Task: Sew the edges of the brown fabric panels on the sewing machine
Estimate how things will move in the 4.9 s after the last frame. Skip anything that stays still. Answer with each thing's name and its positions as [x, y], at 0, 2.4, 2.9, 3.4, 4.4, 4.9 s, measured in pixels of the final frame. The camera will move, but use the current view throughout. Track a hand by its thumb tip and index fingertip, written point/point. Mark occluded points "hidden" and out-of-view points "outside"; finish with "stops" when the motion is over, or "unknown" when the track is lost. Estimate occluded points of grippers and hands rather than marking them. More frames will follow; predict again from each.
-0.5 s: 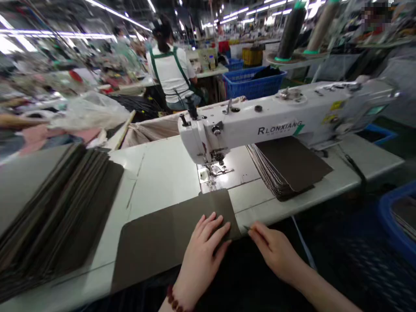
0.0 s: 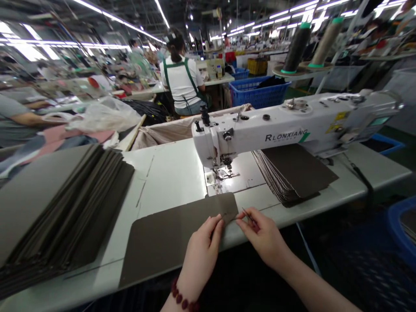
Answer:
brown fabric panel: [179, 236] hidden [38, 198] stops
brown fabric panel: [299, 167] [299, 167] [300, 171] [204, 222] [205, 214] [206, 214]
small metal thread snips: [250, 219] [304, 205] [313, 212] [269, 203] [224, 194] [224, 194]
right hand: [240, 222]/[240, 221] [304, 202]/[297, 181] [322, 214]/[301, 191] [215, 255]/[194, 249] [233, 194]/[219, 184] [233, 194]/[218, 184]

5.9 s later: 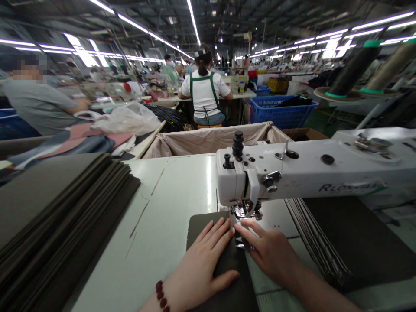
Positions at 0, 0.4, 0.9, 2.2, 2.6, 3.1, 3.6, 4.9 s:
brown fabric panel: [218, 270] [217, 272] [216, 272] [214, 239] [212, 220] [210, 204] [207, 188] [206, 184]
left hand: [234, 276]/[237, 231] [234, 276]/[237, 232] [232, 271]/[237, 232] [226, 261]/[234, 238] [224, 259]/[232, 238] [222, 254]/[230, 235] [222, 245]/[226, 221] [224, 244]/[222, 214]

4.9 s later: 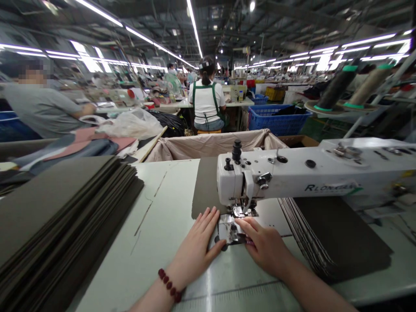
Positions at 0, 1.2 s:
brown fabric panel: [208, 185] [200, 309]
small metal thread snips: [246, 239] [266, 230]
left hand: [224, 240]/[222, 212] [207, 304]/[226, 284]
right hand: [251, 242]/[236, 221] [271, 241]/[264, 235]

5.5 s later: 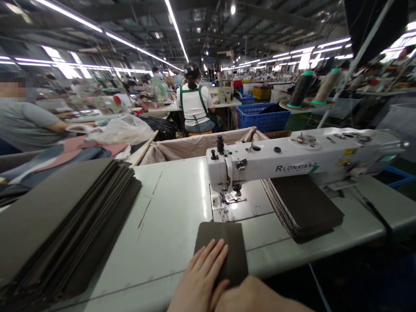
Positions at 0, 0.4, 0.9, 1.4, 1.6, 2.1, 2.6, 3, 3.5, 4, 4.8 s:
brown fabric panel: [221, 264] [210, 253] [212, 244] [212, 242] [211, 242] [211, 243] [210, 238] [210, 230] [208, 218] [205, 203] [200, 183]
left hand: [223, 280]/[228, 249] [217, 243]/[220, 218] unknown
right hand: [228, 292]/[212, 286] [239, 227]/[223, 213] [241, 228]/[224, 212] [242, 228]/[223, 212] [242, 228]/[223, 212] [242, 228]/[224, 213] stops

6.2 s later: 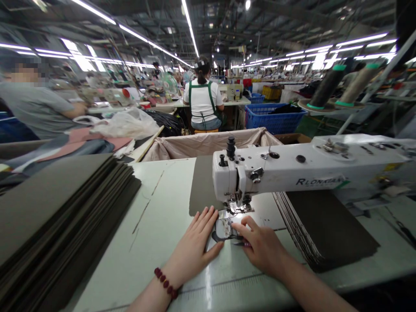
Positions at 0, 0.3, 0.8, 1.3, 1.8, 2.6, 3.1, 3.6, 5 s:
brown fabric panel: [205, 185] [190, 218] [167, 302] [169, 310] outside [182, 293] [180, 292] [180, 293] [184, 288]
small metal thread snips: [242, 241] [243, 241] [245, 236] outside [268, 309] [251, 296] [248, 292] [260, 306] outside
left hand: [221, 243]/[221, 213] [199, 222]/[194, 209] [163, 297]/[185, 267] outside [240, 301]/[242, 304] [238, 301]/[242, 301] [239, 304]/[244, 301] outside/[249, 306] outside
right hand: [248, 243]/[233, 226] [248, 245]/[235, 227] [249, 240]/[239, 229] outside outside/[258, 291] [258, 308]/[258, 297] [255, 305]/[254, 293] outside/[263, 304] outside

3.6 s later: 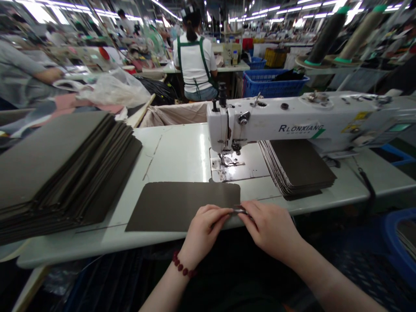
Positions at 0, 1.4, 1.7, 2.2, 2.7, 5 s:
small metal thread snips: [240, 211] [247, 232] [247, 232] [254, 223] [245, 211] [295, 202]
left hand: [227, 218]/[233, 213] [230, 229]/[237, 221] [230, 228]/[238, 221] [226, 228]/[237, 221] [217, 208]/[223, 206] unknown
right hand: [243, 216]/[243, 210] [249, 238]/[250, 240] [247, 238]/[248, 240] [250, 228]/[251, 235] [234, 212]/[236, 213] [276, 203]/[272, 195]

